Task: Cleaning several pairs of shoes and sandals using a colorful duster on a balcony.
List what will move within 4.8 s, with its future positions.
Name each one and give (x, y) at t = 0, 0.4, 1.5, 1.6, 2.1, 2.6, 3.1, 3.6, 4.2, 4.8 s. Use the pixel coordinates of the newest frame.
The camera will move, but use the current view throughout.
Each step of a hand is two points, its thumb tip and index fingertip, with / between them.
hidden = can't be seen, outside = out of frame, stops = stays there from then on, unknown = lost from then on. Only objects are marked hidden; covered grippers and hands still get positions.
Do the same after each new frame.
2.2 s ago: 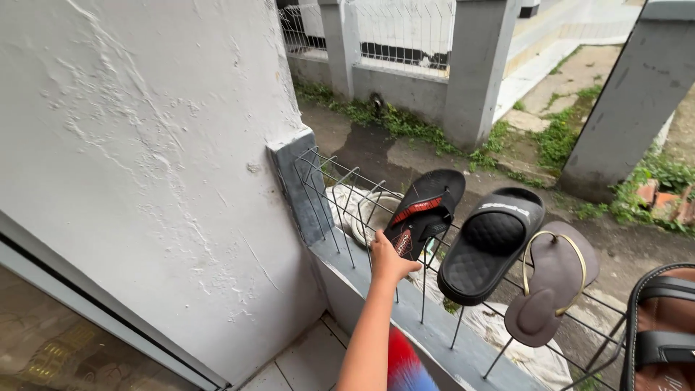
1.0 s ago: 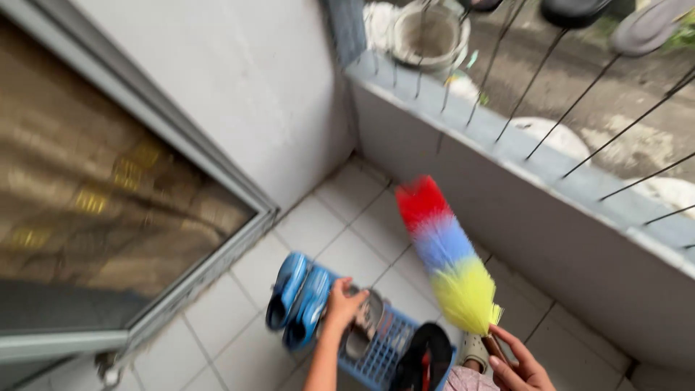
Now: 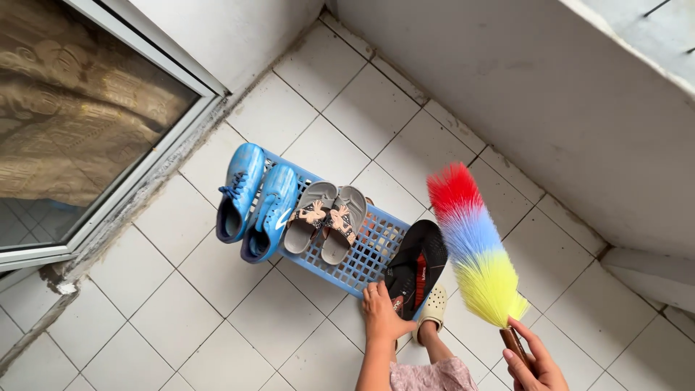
red, blue and yellow duster: (478, 248) (540, 160) (494, 89) (649, 5) outside outside (493, 30) outside outside (443, 73)
black flip-flop with red strap: (414, 268) (422, 221) outside (653, 130) (676, 259) (646, 326) (534, 244) (538, 193) (502, 251) (370, 238)
left hand: (413, 323)/(378, 278) (431, 283)/(374, 240) (517, 248)/(382, 55) (521, 250)/(399, 35) (539, 326)/outside (513, 272)/(504, 7) (455, 221)/(420, 1) (519, 77)/outside (348, 157)/(344, 220) (288, 179)/(337, 228)
right hand: (504, 351)/(512, 322) (561, 315)/(581, 281) (622, 275)/(648, 218) (624, 239)/(649, 190) (596, 159)/(645, 95) (611, 200)/(620, 184) (530, 213)/(535, 223) (551, 200)/(577, 211) (608, 109)/(642, 105) (538, 223)/(543, 228)

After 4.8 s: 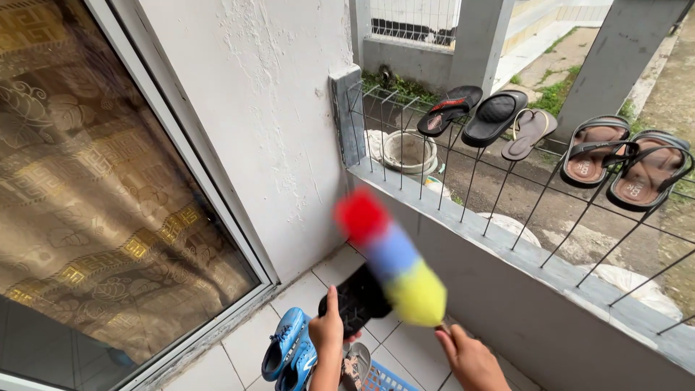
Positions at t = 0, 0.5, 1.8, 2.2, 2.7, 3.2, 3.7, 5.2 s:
red, blue and yellow duster: (393, 261) (386, 263) (545, 129) (526, 103) (512, 119) (493, 130) (424, 251) (406, 339)
black flip-flop with red strap: (356, 301) (349, 275) (427, 110) (456, 85) (459, 92) (449, 95) stops
left hand: (332, 286)/(347, 318) (360, 282)/(340, 293) (410, 164)/(411, 140) (436, 134)/(442, 113) (438, 143)/(449, 127) (441, 163)/(433, 120) (353, 278)/(325, 259) (364, 390)/(343, 374)
right hand: (446, 329)/(458, 339) (443, 329)/(454, 333) (557, 202)/(540, 230) (536, 163)/(520, 184) (526, 175)/(513, 197) (507, 190)/(498, 211) (456, 323)/(457, 344) outside

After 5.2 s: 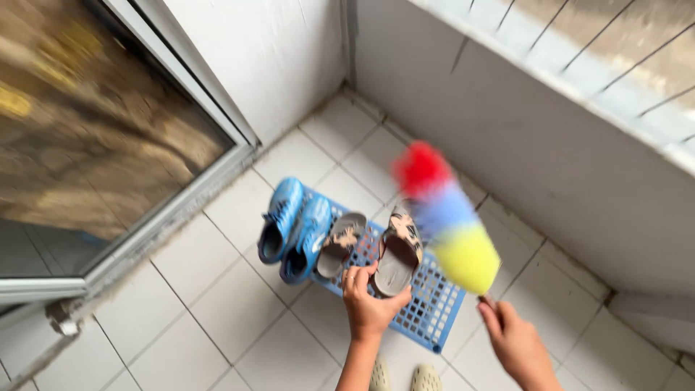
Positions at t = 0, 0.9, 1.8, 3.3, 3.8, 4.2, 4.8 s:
red, blue and yellow duster: (450, 222) (459, 159) (400, 195) (511, 172) (437, 193) (456, 153) (503, 53)
small gray sandal: (397, 252) (429, 221) (382, 2) (364, 33) outside (338, 50) (507, 176)
left hand: (406, 287)/(376, 268) (429, 233)/(402, 188) (300, 79)/(312, 59) (346, 134)/(305, 78) (340, 107)/(310, 74) (364, 137)/(297, 107) (466, 235)/(394, 220)
right hand: (480, 312)/(493, 321) (524, 315)/(523, 299) (464, 330)/(486, 324) (560, 317)/(576, 294) (558, 297)/(566, 272) unknown

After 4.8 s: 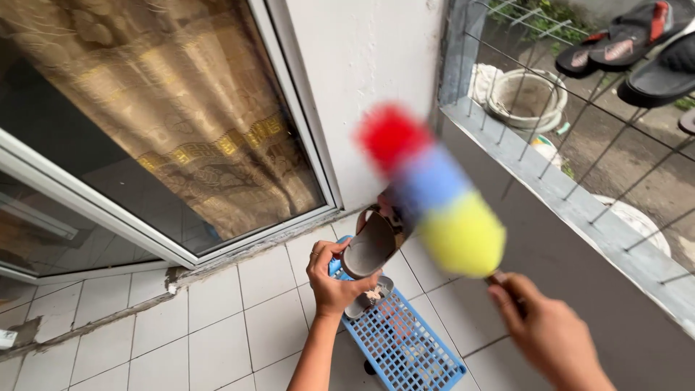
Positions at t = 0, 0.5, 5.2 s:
red, blue and yellow duster: (434, 194) (408, 226) hidden
small gray sandal: (377, 237) (402, 235) (556, 174)
small gray sandal: (369, 296) (369, 296) (436, 170)
left hand: (377, 269)/(347, 249) (369, 243)/(399, 266) (442, 207)/(433, 179)
right hand: (498, 288)/(508, 280) (458, 310)/(467, 302) unknown

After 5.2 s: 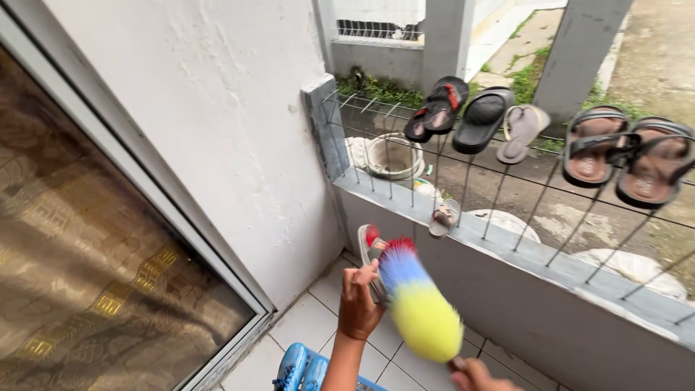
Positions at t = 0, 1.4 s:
small gray sandal: (372, 261) (381, 277)
left hand: (391, 288)/(375, 271) (381, 297)/(344, 292)

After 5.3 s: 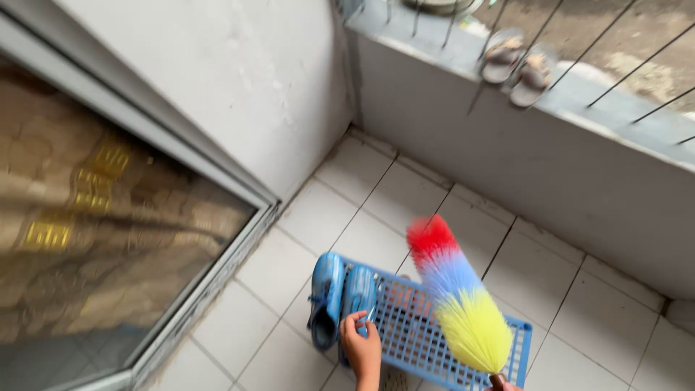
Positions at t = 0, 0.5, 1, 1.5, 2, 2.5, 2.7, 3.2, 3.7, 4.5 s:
red, blue and yellow duster: hidden hidden (417, 300) (549, 232) (552, 164) (500, 172) (623, 173) (499, 194) (571, 175) (528, 171)
blue sports shoe: (357, 306) (358, 311) (408, 297) (429, 262) (430, 218) (421, 224) (432, 221) (414, 224) (425, 208) (415, 303)
left hand: (368, 322)/(363, 315) (363, 367)/(356, 358) (407, 368)/(392, 353) (402, 327)/(404, 319) (390, 284)/(390, 278) (394, 270)/(392, 267) (387, 275)/(383, 273) (384, 266)/(381, 266) (387, 270)/(385, 270) (411, 237)/(418, 248)

